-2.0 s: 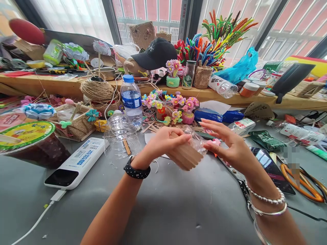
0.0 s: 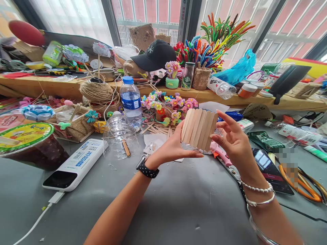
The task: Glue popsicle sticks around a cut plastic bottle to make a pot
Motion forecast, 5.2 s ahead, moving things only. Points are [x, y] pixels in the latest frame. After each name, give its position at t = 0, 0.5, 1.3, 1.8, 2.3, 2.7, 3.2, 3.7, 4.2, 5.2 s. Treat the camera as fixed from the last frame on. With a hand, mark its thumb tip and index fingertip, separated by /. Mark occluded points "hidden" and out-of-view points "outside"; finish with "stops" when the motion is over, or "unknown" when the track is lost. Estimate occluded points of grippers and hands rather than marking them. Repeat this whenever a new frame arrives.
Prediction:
cut plastic bottle pot covered with popsicle sticks: [200, 130] [199, 130] [199, 130] [204, 132] [207, 135] [208, 131] [214, 140] [201, 140] [197, 142] [196, 142]
left hand: [203, 158]/[189, 116] [204, 155]/[192, 118] [205, 156]/[194, 121] [208, 158]/[198, 119] [207, 162]/[197, 119] [210, 157]/[195, 123] [204, 159]/[197, 130] [181, 128]/[193, 127] [174, 129]/[180, 120] [172, 129]/[179, 121]
right hand: [212, 135]/[217, 112] [212, 134]/[215, 111] [212, 135]/[215, 112] [216, 137]/[222, 113] [225, 131]/[222, 131] [234, 126]/[230, 128] [277, 123]/[230, 106] [231, 129]/[211, 114] [225, 129]/[211, 114] [221, 130]/[209, 117]

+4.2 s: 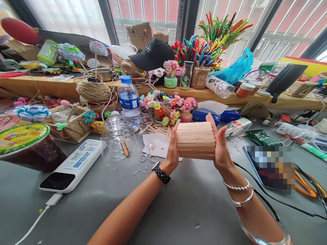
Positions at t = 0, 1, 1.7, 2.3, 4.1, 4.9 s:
cut plastic bottle pot covered with popsicle sticks: [196, 141] [195, 141] [196, 141] [187, 139] [181, 169] [180, 166]
left hand: [173, 128]/[179, 120] [171, 128]/[178, 121] [174, 129]/[179, 120] [172, 126]/[179, 116] [184, 138]/[190, 143] [179, 137]/[191, 140]
right hand: [224, 128]/[209, 113] [220, 129]/[207, 116] [221, 128]/[207, 116] [224, 127]/[207, 113] [187, 145]/[181, 143] [183, 127]/[183, 129]

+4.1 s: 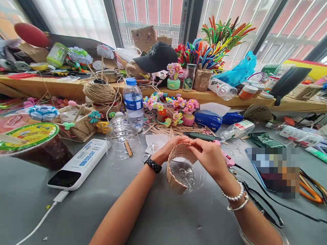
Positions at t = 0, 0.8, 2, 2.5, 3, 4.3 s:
cut plastic bottle pot covered with popsicle sticks: [184, 169] [183, 166] [183, 165] [184, 165] [186, 166] [180, 158]
wooden popsicle stick: hidden hidden hidden hidden [205, 115] [190, 158]
left hand: [188, 139]/[193, 144] [183, 137]/[194, 141] [183, 141]/[197, 146] [186, 138]/[196, 145] [186, 182]/[186, 159] [184, 139]/[181, 145]
right hand: [190, 146]/[185, 144] [186, 128]/[186, 130] unknown

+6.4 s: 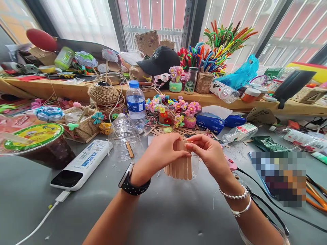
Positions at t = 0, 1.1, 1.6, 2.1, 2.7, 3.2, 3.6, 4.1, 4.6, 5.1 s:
cut plastic bottle pot covered with popsicle sticks: [181, 162] [182, 160] [181, 158] [180, 160] [177, 157] [183, 145] [182, 149] stops
wooden popsicle stick: [189, 164] [189, 163] [189, 162] [187, 164] [175, 164] [173, 157] [173, 158] [178, 159] [182, 133] [183, 133]
pink hot glue gun: [229, 163] [229, 163] [229, 163] [229, 163] [223, 156] [220, 153] [218, 153] [218, 152] [222, 141] [228, 125]
left hand: [191, 153]/[182, 148] [194, 150]/[183, 144] [192, 150]/[180, 144] [189, 155]/[179, 148] [184, 155]/[168, 149] [175, 159]/[170, 154] [172, 157]/[175, 157] [178, 152]/[179, 154] [178, 134]/[175, 134] [177, 131]/[176, 131]
right hand: [187, 146]/[188, 143] [189, 141]/[191, 149] [189, 140]/[189, 149] [184, 143]/[188, 150] [196, 138]/[196, 142] [211, 143]/[213, 146] [220, 159]/[225, 157] [223, 156]/[225, 158] [223, 141]/[228, 149] [225, 132]/[232, 136]

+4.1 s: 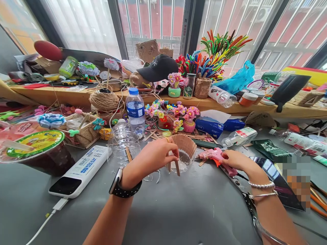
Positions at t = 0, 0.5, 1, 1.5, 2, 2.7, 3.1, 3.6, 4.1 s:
wooden popsicle stick: [177, 165] [180, 138] [180, 139] [182, 137] [187, 138] stops
pink hot glue gun: [218, 157] [221, 146] [226, 130] [225, 126] [227, 126] [230, 126] stops
left hand: [177, 158]/[177, 160] [176, 140]/[173, 140] [175, 137]/[175, 136] [180, 139]/[178, 136] [183, 142]/[181, 140] stops
right hand: [223, 161]/[225, 163] [222, 145]/[227, 154] [223, 137]/[230, 141] [218, 136]/[226, 132] [220, 136]/[231, 128] [223, 136]/[229, 133] stops

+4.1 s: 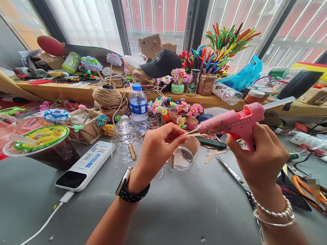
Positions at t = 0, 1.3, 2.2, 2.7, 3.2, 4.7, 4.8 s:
pink hot glue gun: [239, 122] [240, 122] [241, 121] [244, 120] [246, 120] stops
right hand: [230, 134]/[236, 132] [231, 133]/[241, 136] [235, 133]/[241, 136] [238, 133]/[251, 143] [240, 132]/[256, 145] [241, 132]/[250, 135] [242, 132]/[250, 136]

